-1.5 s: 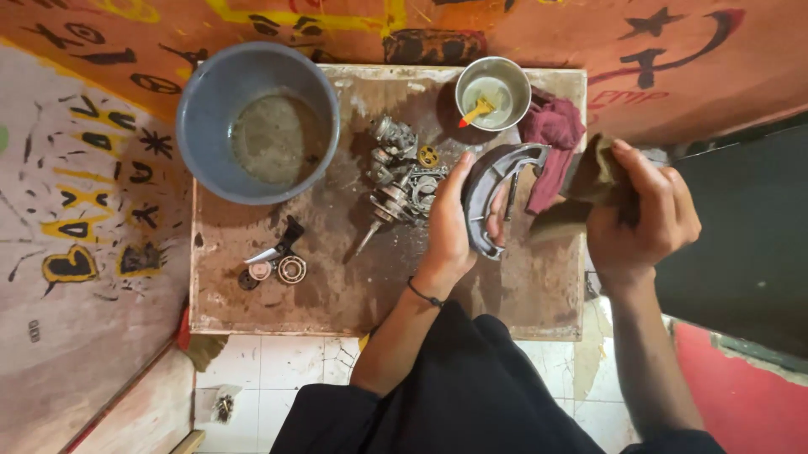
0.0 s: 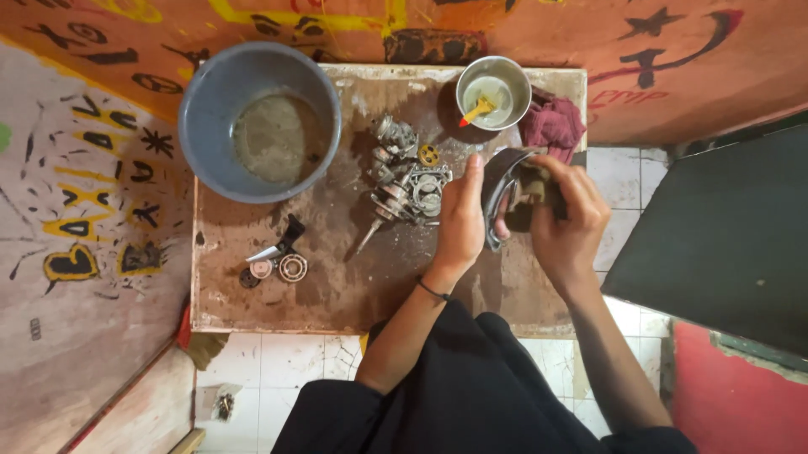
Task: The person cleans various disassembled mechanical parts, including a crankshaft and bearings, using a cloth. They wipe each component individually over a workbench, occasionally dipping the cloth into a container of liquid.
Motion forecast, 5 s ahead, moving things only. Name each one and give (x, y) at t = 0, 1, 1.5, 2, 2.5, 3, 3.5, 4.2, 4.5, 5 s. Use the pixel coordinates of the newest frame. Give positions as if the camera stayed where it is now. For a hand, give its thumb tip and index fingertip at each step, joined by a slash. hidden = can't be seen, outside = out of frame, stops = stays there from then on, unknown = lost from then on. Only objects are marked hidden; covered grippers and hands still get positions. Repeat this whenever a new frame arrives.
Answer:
curved metal brake shoe: (496, 187) (469, 194) (445, 161) (467, 170) (431, 159) (474, 181) (458, 183) (470, 157) (449, 161) (487, 191)
olive green cloth: (537, 192) (508, 197) (494, 241) (490, 244) (495, 245) (568, 146) (606, 152) (490, 210) (572, 214) (536, 167)
left hand: (469, 159)/(505, 196) (460, 147)/(494, 158) (403, 148)/(463, 178) (409, 185)/(474, 198) (388, 154)/(454, 185) (464, 146)/(504, 166) (436, 152)/(481, 176) (439, 146)/(468, 151) (441, 140)/(469, 161) (478, 164)/(504, 196)
right hand: (551, 201)/(536, 162) (523, 208)/(504, 158) (497, 252)/(480, 211) (505, 246)/(490, 210) (519, 237)/(503, 212) (609, 147)/(586, 92) (645, 116)/(632, 123) (509, 230)/(497, 213) (643, 204)/(612, 164) (552, 164)/(542, 123)

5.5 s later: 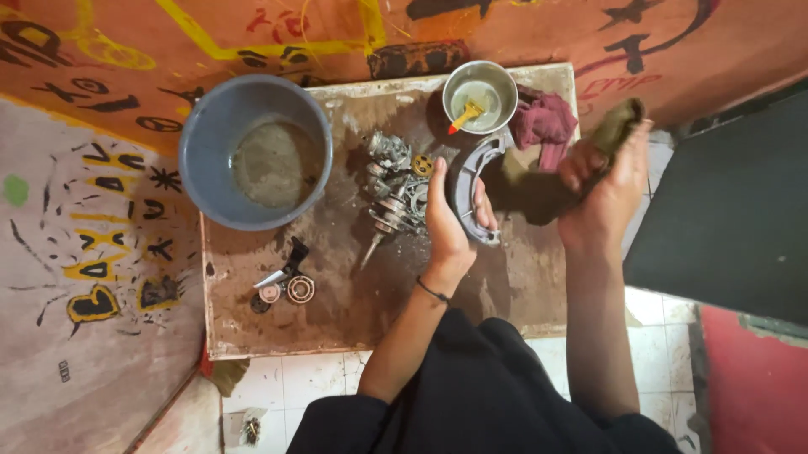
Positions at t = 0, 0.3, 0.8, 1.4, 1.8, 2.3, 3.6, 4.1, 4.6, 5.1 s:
curved metal brake shoe: (466, 185) (483, 180) (456, 160) (506, 181) (511, 185) (516, 228) (419, 163) (407, 185) (410, 158) (430, 161)
olive green cloth: (581, 164) (533, 157) (475, 204) (493, 211) (499, 215) (536, 198) (494, 193) (429, 214) (434, 210) (449, 215)
left hand: (439, 160)/(479, 193) (441, 160)/(480, 175) (424, 150)/(462, 164) (464, 187)/(484, 174) (448, 204)/(498, 196) (439, 228)/(499, 221) (373, 153)/(447, 148) (370, 197)/(430, 179) (392, 182)/(431, 195) (401, 175)/(448, 194)
right hand: (635, 132)/(604, 129) (545, 161)/(540, 153) (480, 234)/(468, 211) (514, 225)/(484, 190) (519, 233)/(490, 211) (563, 199)/(541, 164) (485, 212)/(507, 188) (448, 228)/(442, 210) (450, 224)/(449, 209) (464, 220)/(463, 205)

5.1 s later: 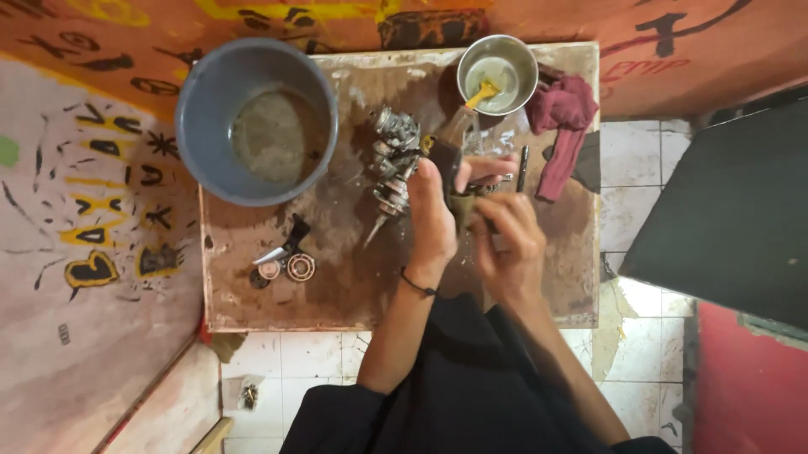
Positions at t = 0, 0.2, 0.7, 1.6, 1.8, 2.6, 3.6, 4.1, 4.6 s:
curved metal brake shoe: (449, 151) (464, 162) (449, 162) (483, 121) (486, 130) (516, 135) (520, 153) (464, 144) (476, 159)
olive green cloth: (465, 209) (479, 213) (598, 232) (492, 162) (501, 170) (533, 200) (538, 180) (563, 260) (563, 164)
left hand: (418, 164)/(465, 187) (432, 180)/(481, 186) (395, 146)/(468, 174) (451, 128)/(494, 126) (457, 137)/(490, 123) (489, 143)/(499, 120) (495, 142)/(528, 129) (443, 127)/(479, 107) (458, 136)/(499, 126)
right hand: (480, 215)/(480, 200) (483, 214)/(482, 206) (666, 204)/(657, 166) (497, 226)/(502, 195) (502, 227)/(504, 194) (581, 190)/(572, 170) (543, 189)/(520, 165) (622, 235)/(622, 174) (558, 208)/(588, 186)

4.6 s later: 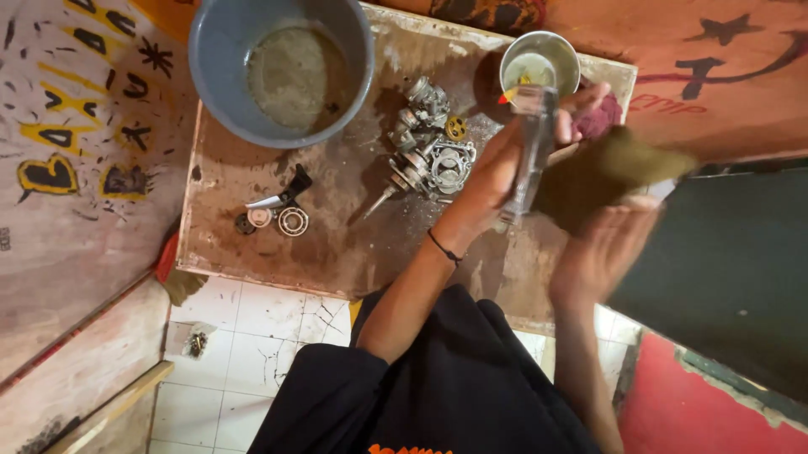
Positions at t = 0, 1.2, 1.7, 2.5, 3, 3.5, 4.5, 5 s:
curved metal brake shoe: (533, 151) (512, 145) (503, 132) (498, 135) (504, 107) (522, 145) (574, 191) (554, 139)
olive green cloth: (603, 177) (590, 216) (535, 175) (629, 225) (520, 153) (552, 161) (593, 113) (633, 128)
left hand: (523, 123)/(564, 123) (507, 132)/(543, 141) (506, 133)/(521, 123) (484, 104)/(519, 98) (489, 104)/(527, 84) (523, 126)/(547, 94) (583, 165)/(609, 166) (531, 154)/(519, 125)
right hand: (588, 219)/(624, 203) (662, 225)/(632, 190) (512, 224)/(524, 191) (677, 260)/(681, 183) (495, 189)/(520, 154) (540, 185)/(569, 174) (594, 178)/(621, 162) (631, 173)/(658, 162)

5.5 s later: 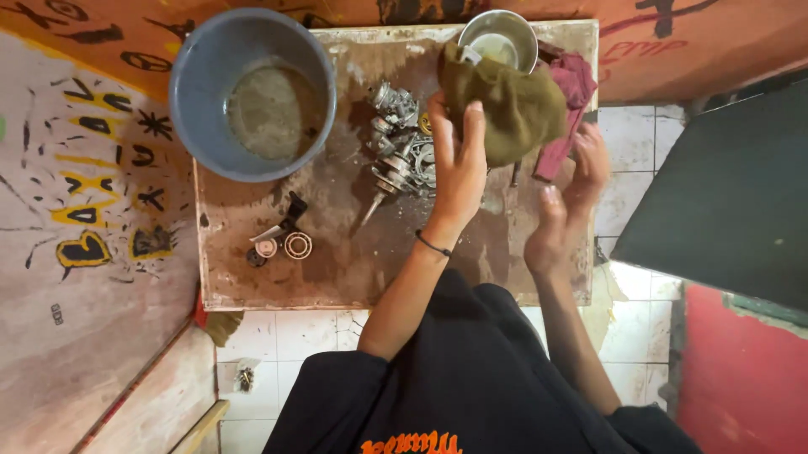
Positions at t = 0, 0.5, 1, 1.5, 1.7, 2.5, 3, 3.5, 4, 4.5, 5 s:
curved metal brake shoe: (471, 58) (511, 101) (469, 100) (541, 98) (532, 94) (500, 81) (488, 162) (520, 142) (524, 142) (528, 142) (533, 142)
olive green cloth: (508, 108) (562, 137) (518, 136) (540, 126) (535, 126) (497, 135) (508, 177) (551, 160) (524, 203) (569, 162) (558, 122)
left hand: (477, 107)/(473, 88) (507, 124)/(499, 98) (448, 101)/(450, 87) (515, 130)/(513, 89) (517, 135)/(499, 105) (477, 124)/(480, 100) (491, 160)/(500, 133) (482, 153)/(505, 158) (525, 182)/(536, 169) (544, 170)/(548, 161) (532, 179)/(535, 160)
right hand: (529, 180)/(555, 133) (592, 153)/(577, 134) (534, 168)/(577, 136) (578, 148)/(550, 131) (558, 150)/(552, 135) (572, 199)/(573, 183) (585, 133)/(560, 111) (632, 155)/(595, 148) (563, 168)/(560, 142) (600, 119)/(585, 127) (612, 111)/(581, 96)

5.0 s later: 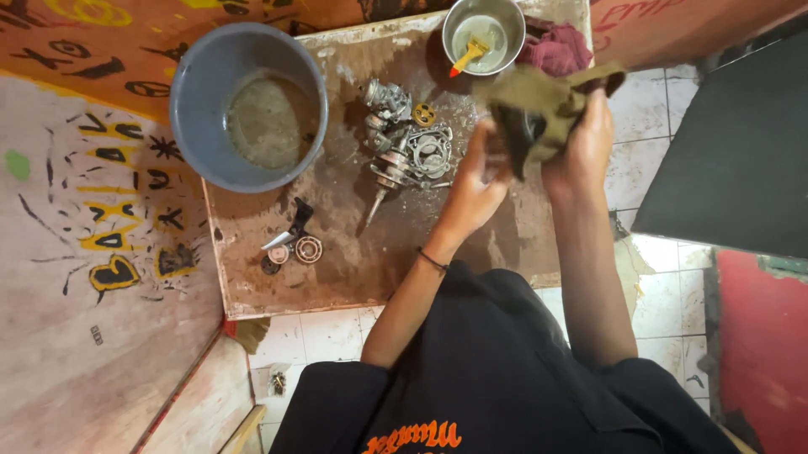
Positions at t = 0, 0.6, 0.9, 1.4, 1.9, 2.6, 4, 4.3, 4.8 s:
curved metal brake shoe: (520, 130) (503, 101) (507, 110) (461, 67) (491, 85) (501, 79) (508, 97) (493, 106) (555, 88)
olive green cloth: (543, 107) (517, 108) (530, 104) (490, 96) (511, 107) (514, 105) (526, 103) (523, 95) (506, 129)
left hand: (522, 168)/(523, 149) (477, 124)/(486, 119) (488, 150)/(488, 124) (441, 110)/(440, 85) (476, 120)/(467, 105) (481, 133)/(476, 108) (487, 115)/(460, 85) (499, 119)/(467, 94) (517, 139)/(494, 119)
right hand: (599, 88)/(565, 77) (502, 161)/(512, 126) (534, 122)/(535, 116) (560, 161)/(517, 154) (524, 151)/(532, 128) (503, 140)/(511, 131) (612, 142)/(650, 108) (578, 120)/(599, 113) (541, 123)/(537, 104)

